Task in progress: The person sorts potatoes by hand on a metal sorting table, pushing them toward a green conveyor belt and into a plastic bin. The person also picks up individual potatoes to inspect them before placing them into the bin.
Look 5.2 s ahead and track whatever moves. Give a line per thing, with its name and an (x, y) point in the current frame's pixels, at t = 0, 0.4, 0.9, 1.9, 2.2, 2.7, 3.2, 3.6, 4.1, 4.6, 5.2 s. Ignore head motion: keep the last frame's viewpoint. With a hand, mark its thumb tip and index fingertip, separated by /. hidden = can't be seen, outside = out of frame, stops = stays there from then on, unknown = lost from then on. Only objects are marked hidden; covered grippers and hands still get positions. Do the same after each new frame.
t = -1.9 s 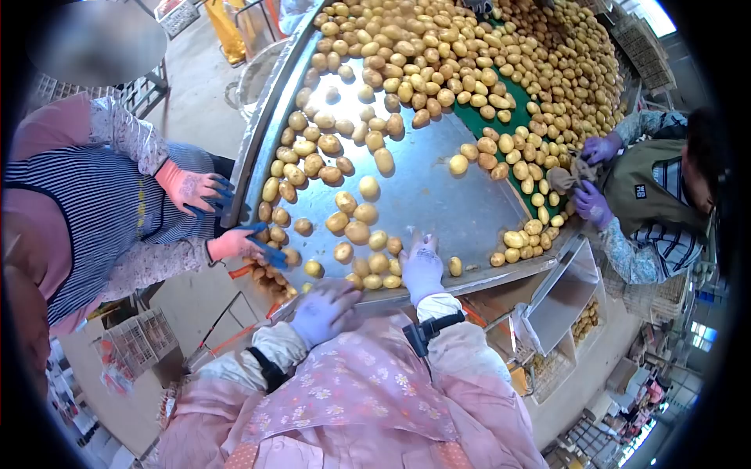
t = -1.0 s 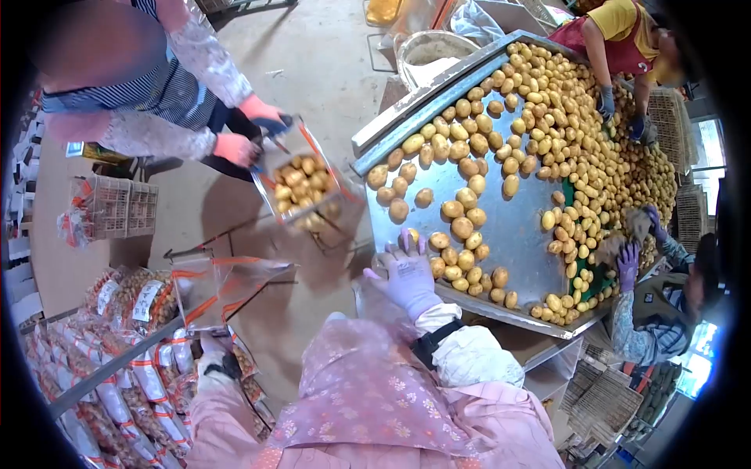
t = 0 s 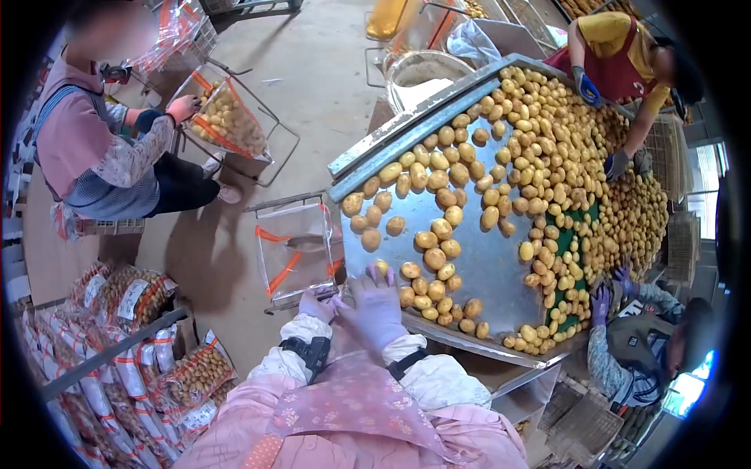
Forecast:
wire stand with clear orange-striped bag: (296, 250) (303, 249) (314, 234) (315, 224) stops
left hand: (313, 285)/(323, 284) (319, 288)/(332, 288) (294, 266)/(304, 265) (382, 277)/(398, 263) (468, 189)/(474, 175) (455, 189)/(468, 172) (430, 239)/(443, 213) (363, 269)/(378, 248) (450, 266)/(458, 258) (433, 317)/(454, 310) (424, 259)/(442, 232)
right hand: (339, 302)/(352, 280) (337, 302)/(350, 278) (463, 263)/(458, 263) (486, 317)/(496, 297) (511, 227)/(532, 217) (536, 184)/(552, 174) (502, 315)/(518, 299) (459, 309)/(459, 282) (490, 277)/(501, 256) (534, 384)/(539, 383) (448, 282)/(456, 260)

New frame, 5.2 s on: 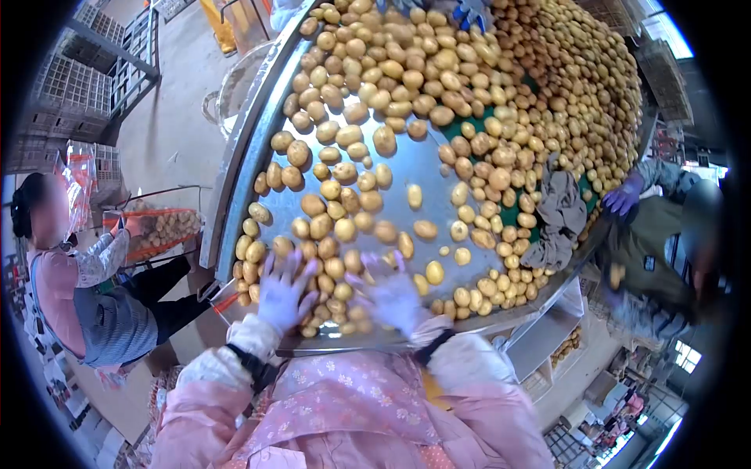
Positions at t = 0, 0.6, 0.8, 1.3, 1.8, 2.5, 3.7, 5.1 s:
left hand: (313, 294)/(314, 263) (300, 211)/(304, 198) (299, 221)/(300, 208) (352, 286)/(349, 265) (335, 243)/(336, 227) (327, 290)/(330, 267) (307, 309)/(311, 289) (263, 316)/(270, 297)
right hand: (359, 295)/(357, 270) (369, 221)/(368, 205) (370, 252)/(374, 235) (403, 286)/(405, 278) (464, 347)/(477, 334) (457, 364)/(463, 355) (400, 206)/(397, 178) (426, 169)/(430, 144)

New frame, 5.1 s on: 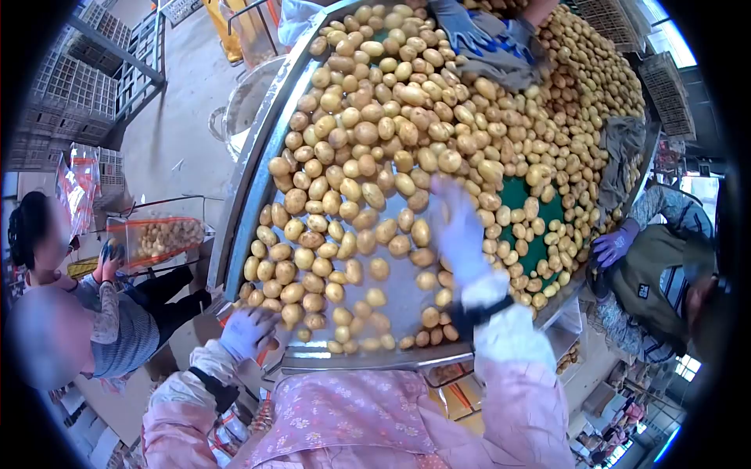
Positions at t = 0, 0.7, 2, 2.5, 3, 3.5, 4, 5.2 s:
oblong golden potato: hidden hidden hidden hidden hidden (456, 332) (604, 440) hidden
left hand: (270, 336)/(277, 318) (340, 332)/(350, 307) (337, 341)/(346, 326) (360, 327)/(370, 308) (343, 294)/(349, 276) (366, 278)/(379, 265) (351, 299)/(363, 282) (322, 256)/(323, 246)
right hand: (433, 204)/(438, 179) (412, 299)/(424, 272) (544, 362)/(555, 357) (416, 280)/(421, 263) (447, 239)/(451, 215) (442, 333)/(465, 314) (604, 431)/(618, 439) (377, 252)/(384, 247)

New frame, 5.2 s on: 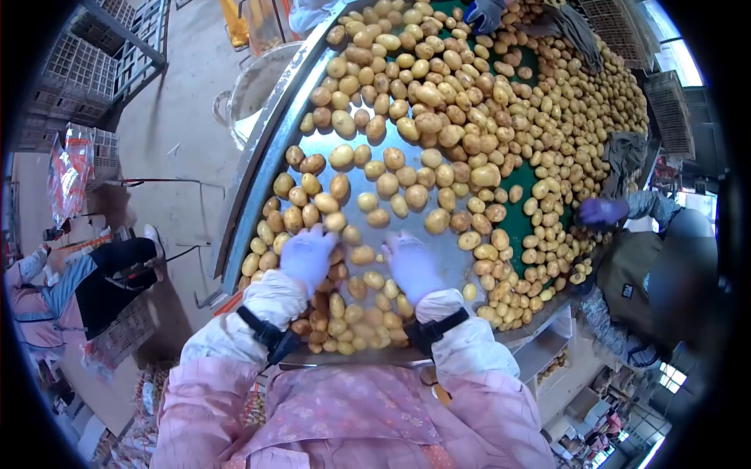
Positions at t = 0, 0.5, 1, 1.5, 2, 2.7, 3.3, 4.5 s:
oval yellow potato: hidden (306, 247) (307, 317) (342, 334) (315, 321) (285, 306) hidden (279, 363)
handful of tiny potatoes: hidden hidden hidden (407, 299) (382, 323) (439, 370) (466, 390) hidden
left hand: (328, 251)/(330, 241) (320, 250)/(314, 232) (289, 306)/(306, 300) (328, 323)/(346, 310) (362, 320)/(355, 290) (275, 292)/(277, 280) (303, 311)/(311, 320) (282, 351)/(288, 352)
right hand: (384, 249)/(390, 244) (373, 279)/(373, 267) (374, 286)/(374, 278) (395, 296)/(396, 289) (396, 309)/(383, 306) (370, 289)/(373, 284) (465, 392)/(474, 385) (368, 342)/(370, 337)

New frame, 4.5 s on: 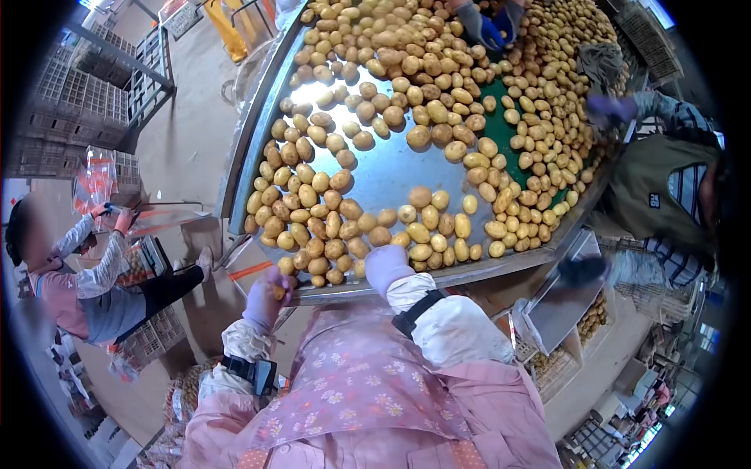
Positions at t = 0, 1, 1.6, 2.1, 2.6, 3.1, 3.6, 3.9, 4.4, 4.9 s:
oval yellow potato: (278, 292) (436, 310) (442, 315) (581, 356) hidden hidden hidden hidden hidden hidden
left hand: (281, 278)/(287, 280) (430, 322)/(443, 302) (449, 290)/(458, 281) (323, 249)/(312, 221) (298, 277)/(311, 256) (316, 137)/(308, 108) (299, 278)/(311, 258) (354, 222)/(362, 199) (400, 225)/(398, 227) (354, 231)/(351, 193)
right hand: (372, 268)/(375, 266) (491, 334)/(492, 314) (431, 312)/(443, 296) (576, 349)/(590, 352) (380, 238)/(370, 217) (327, 165)/(320, 136) (423, 237)/(438, 210) (371, 214)/(367, 189) (415, 257)/(430, 235) (500, 231)/(516, 222)

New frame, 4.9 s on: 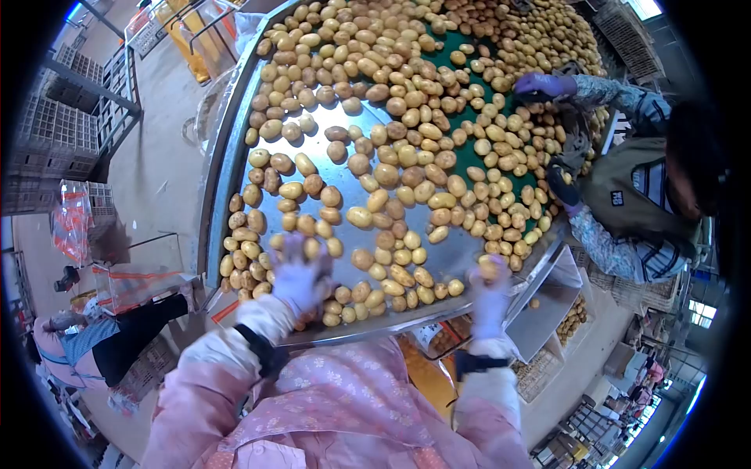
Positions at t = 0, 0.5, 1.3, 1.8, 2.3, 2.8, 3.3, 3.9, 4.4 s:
round golden potato: (489, 271) (466, 123) hidden hidden hidden hidden hidden hidden hidden
golden potato: hidden hidden (392, 259) (447, 268) hidden hidden hidden hidden hidden
left hand: (327, 283)/(320, 246) (301, 226)/(306, 204) (383, 269)/(383, 244) (324, 265)/(336, 241) (351, 252)/(352, 238) (270, 266)/(266, 256) (317, 299)/(325, 276) (319, 337)/(327, 318) (225, 257)/(229, 249)
right hand: (469, 272)/(485, 260) (447, 118)/(452, 116) (397, 260)/(393, 246) (437, 270)/(450, 257) (348, 115)/(358, 93) (379, 273)/(386, 245) (413, 305)/(424, 293) (355, 281)/(373, 257) (326, 264)/(324, 256)

